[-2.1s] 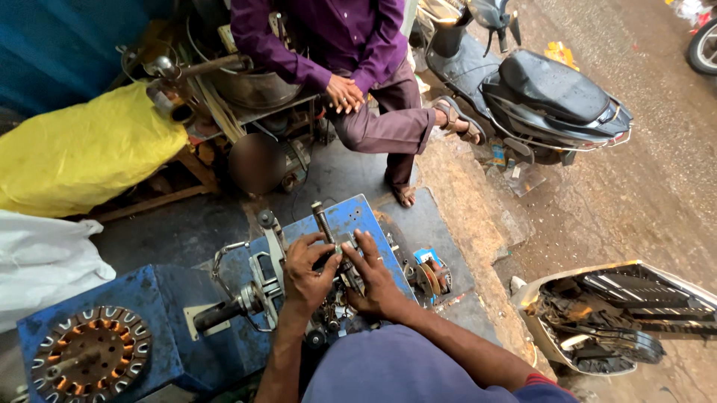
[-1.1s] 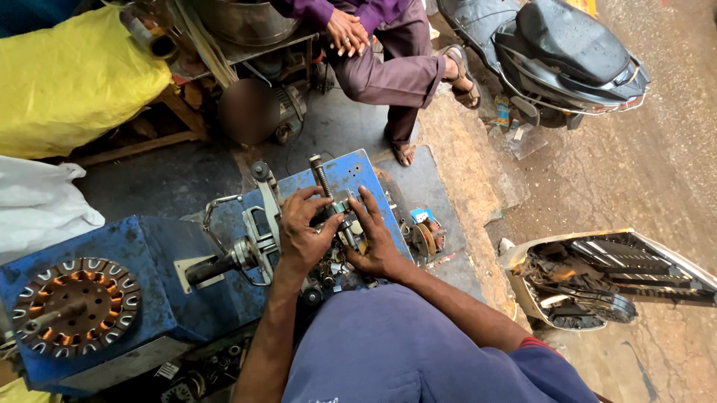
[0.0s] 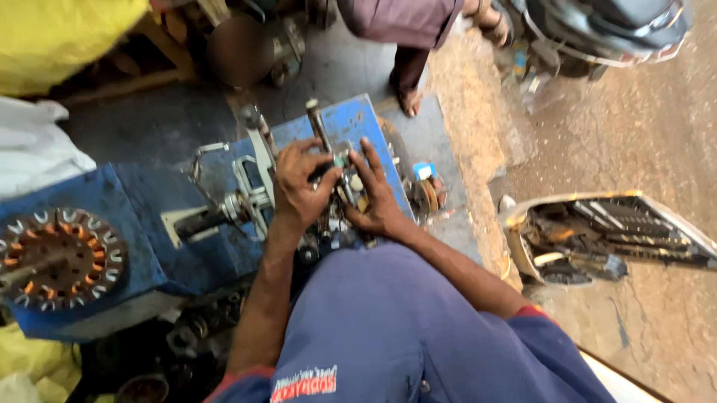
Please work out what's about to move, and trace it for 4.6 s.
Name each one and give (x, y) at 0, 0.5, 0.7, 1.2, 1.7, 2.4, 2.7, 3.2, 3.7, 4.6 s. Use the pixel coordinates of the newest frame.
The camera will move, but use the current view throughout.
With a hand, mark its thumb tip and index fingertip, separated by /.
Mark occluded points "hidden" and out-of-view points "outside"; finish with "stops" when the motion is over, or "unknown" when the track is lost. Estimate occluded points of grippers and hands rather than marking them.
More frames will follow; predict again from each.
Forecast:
left hand: (339, 174)/(328, 160) (325, 169)/(317, 160) (331, 163)/(326, 143) (341, 155)/(332, 147) (342, 148)/(328, 139) (343, 155)/(331, 143) (347, 160)/(336, 145) (339, 160)/(332, 143) (339, 159)/(330, 152) (345, 154)/(334, 141)
right hand: (345, 207)/(352, 156) (343, 204)/(364, 145) (344, 197)/(368, 136) (349, 195)/(370, 135) (348, 195)/(355, 139) (349, 194)/(357, 139) (349, 194)/(357, 140) (348, 196)/(378, 131) (348, 197)/(378, 132) (345, 194)/(362, 132)

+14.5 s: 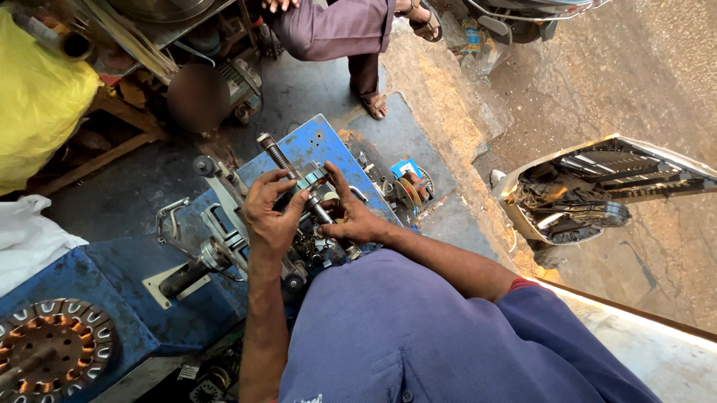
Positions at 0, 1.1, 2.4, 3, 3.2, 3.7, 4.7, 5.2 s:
grey-green fan stator on a steel shaft: (306, 182) (298, 184) (291, 194) (296, 191) (305, 183) (282, 182) stops
left hand: (305, 193)/(293, 181) (288, 188)/(281, 185) (276, 188)/(271, 177) (280, 179)/(273, 168) (287, 189)/(279, 176) (263, 180)/(264, 177) (264, 188)/(264, 181) (268, 184)/(265, 178)
right hand: (323, 232)/(328, 164) (324, 236)/(303, 179) (324, 245)/(308, 189) (330, 236)/(339, 167) (327, 228)/(333, 163) (301, 227)/(315, 160) (303, 228)/(315, 160) (304, 225)/(302, 162)

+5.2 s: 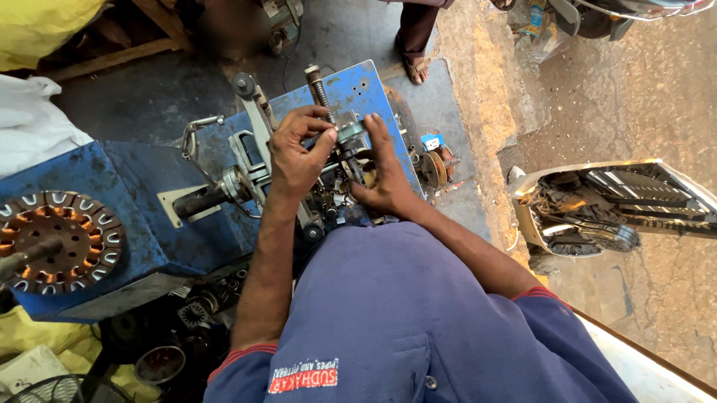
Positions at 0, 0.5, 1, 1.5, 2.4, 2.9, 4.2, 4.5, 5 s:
grey-green fan stator on a steel shaft: (343, 134) (346, 136) (344, 145) (347, 147) (350, 149) (348, 145) (344, 148) (344, 146) (341, 143)
left hand: (331, 131)/(329, 125) (330, 134)/(330, 127) (330, 141)/(330, 135) (341, 146)/(338, 142) (341, 145)/(339, 139) (341, 148)/(335, 139) stops
right hand: (352, 184)/(370, 116) (351, 186)/(379, 118) (350, 196)/(376, 127) (356, 198)/(385, 129) (358, 194)/(384, 129) (350, 196)/(376, 126) (350, 197)/(378, 133) (350, 196)/(371, 126) (349, 193)/(379, 126)

